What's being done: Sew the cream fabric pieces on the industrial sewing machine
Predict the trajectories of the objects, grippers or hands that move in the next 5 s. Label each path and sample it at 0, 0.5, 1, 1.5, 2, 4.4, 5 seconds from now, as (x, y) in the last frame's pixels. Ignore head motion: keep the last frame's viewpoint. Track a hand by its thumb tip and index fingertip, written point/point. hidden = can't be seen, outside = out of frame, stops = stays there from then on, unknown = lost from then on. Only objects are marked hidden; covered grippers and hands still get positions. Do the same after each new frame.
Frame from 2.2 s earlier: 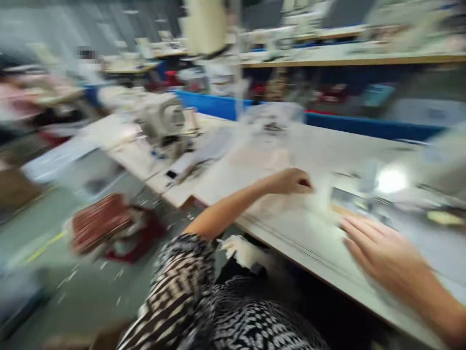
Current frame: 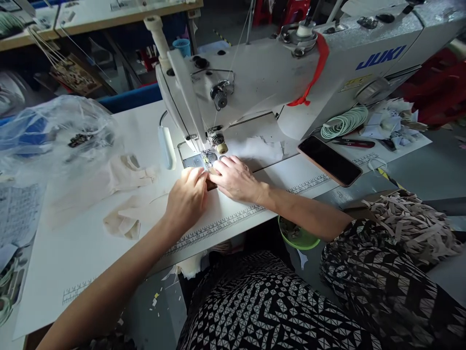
cream fabric piece: (142, 212) (140, 209) (141, 209) (139, 208) (139, 207) (193, 271) hidden
left hand: (203, 183)/(209, 176) (207, 181)/(209, 172) (208, 177)/(213, 171) (206, 178)/(212, 171) (205, 178)/(211, 170) (198, 285)/(205, 275) (249, 142)/(247, 143)
right hand: (214, 179)/(213, 177) (224, 167)/(218, 167) (227, 166)/(219, 166) (218, 152)/(223, 155) (216, 149)/(225, 155) (272, 159)/(268, 162) (263, 142)/(260, 143)

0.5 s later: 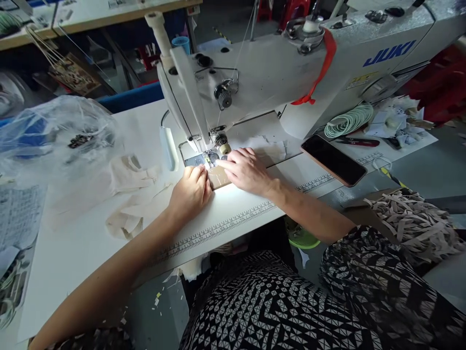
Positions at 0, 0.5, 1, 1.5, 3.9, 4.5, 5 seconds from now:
cream fabric piece: (142, 211) (143, 211) (140, 209) (141, 208) (196, 272) hidden hidden
small white fabric tab: hidden hidden hidden hidden hidden (255, 142) (213, 175)
left hand: (208, 181)/(211, 172) (210, 177)/(214, 171) (208, 178)/(214, 171) (207, 178)/(213, 170) (201, 287)/(208, 275) (251, 141)/(249, 143) (214, 173)/(212, 180)
right hand: (226, 167)/(220, 167) (229, 166)/(221, 166) (220, 151)/(225, 155) (218, 149)/(227, 154) (275, 159)/(271, 162) (266, 141)/(262, 143) (267, 147)/(264, 148)

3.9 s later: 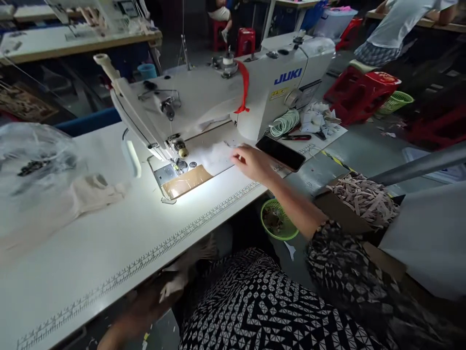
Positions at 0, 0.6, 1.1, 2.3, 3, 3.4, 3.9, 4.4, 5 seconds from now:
cream fabric piece: hidden hidden hidden (96, 206) (142, 216) (144, 219) (145, 219) (146, 219) (136, 218)
small white fabric tab: hidden (217, 148) (182, 180) (177, 186) (177, 181) (176, 181) (179, 181) stops
left hand: (183, 292)/(191, 282) (215, 148)/(213, 149) (183, 178)/(182, 185) (111, 194)/(121, 189) (174, 179)/(172, 183) (171, 183)/(168, 187) (172, 182)/(170, 187) (173, 181)/(170, 186) (182, 195)/(186, 185)
right hand: (234, 159)/(232, 162) (226, 146)/(224, 148) (229, 151)/(227, 153) (190, 190)/(185, 187) (182, 189)/(184, 186) (182, 189)/(181, 185) (187, 182)/(193, 184) (187, 185)/(183, 182) (185, 186)/(184, 183)

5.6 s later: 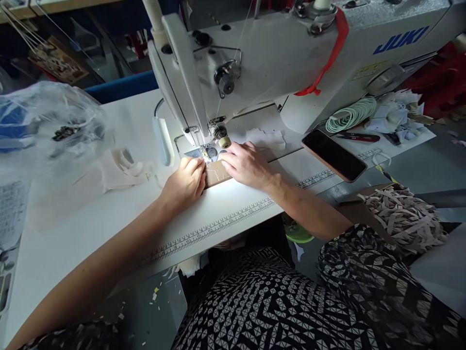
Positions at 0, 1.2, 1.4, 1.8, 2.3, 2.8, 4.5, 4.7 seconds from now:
cream fabric piece: (162, 183) (163, 180) (161, 177) (159, 181) (165, 206) (151, 218) (149, 209) (141, 197)
left hand: (205, 174)/(211, 164) (204, 174)/(211, 164) (203, 170)/(210, 161) (200, 166)/(202, 158) (182, 179)/(178, 185) (149, 204)/(146, 208) (169, 182)/(169, 187) (194, 173)/(190, 179)
right hand: (224, 159)/(223, 162) (218, 142)/(225, 150) (216, 143)/(221, 150) (222, 144)/(227, 152) (192, 184)/(202, 175) (188, 184)/(193, 191) unknown

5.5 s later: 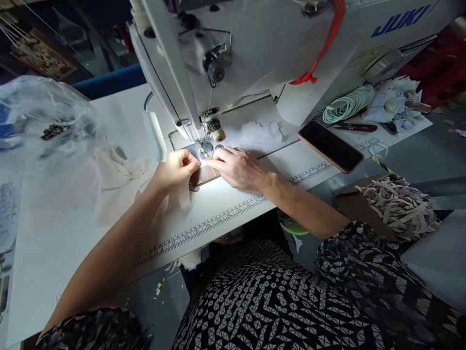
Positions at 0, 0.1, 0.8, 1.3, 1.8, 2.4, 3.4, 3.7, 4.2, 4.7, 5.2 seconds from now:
cream fabric piece: (142, 196) (142, 197) (138, 202) (137, 199) (136, 200) (134, 198) (157, 200) (226, 293) (203, 247) hidden hidden
left hand: (197, 164)/(194, 168) (197, 163)/(194, 168) (201, 180)/(208, 169) (203, 170)/(208, 164) (205, 173)/(209, 168) (204, 172)/(208, 167) (168, 170)/(164, 172) (135, 300)/(134, 309) (187, 258)/(178, 268) (211, 281)/(219, 270) (251, 126)/(248, 125)
right hand: (220, 166)/(209, 165) (218, 166)/(207, 165) (218, 164)/(208, 165) (231, 155)/(217, 156) (222, 147)/(219, 151) (211, 139)/(218, 143) (186, 242)/(174, 202) (233, 275)/(233, 270) (230, 232)/(237, 239) (265, 132)/(262, 134) (263, 129)/(261, 131)

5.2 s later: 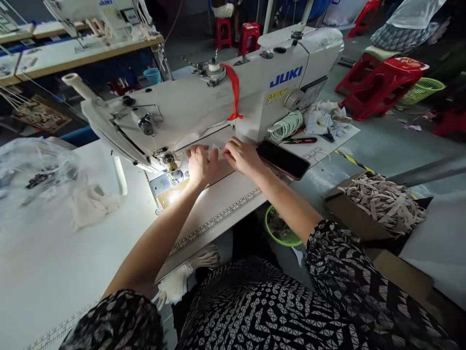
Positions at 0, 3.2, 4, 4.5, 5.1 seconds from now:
right hand: (224, 154)/(224, 155) (182, 197)/(182, 196) (191, 185)/(191, 188) (191, 184)/(190, 187) (179, 164)/(188, 171)

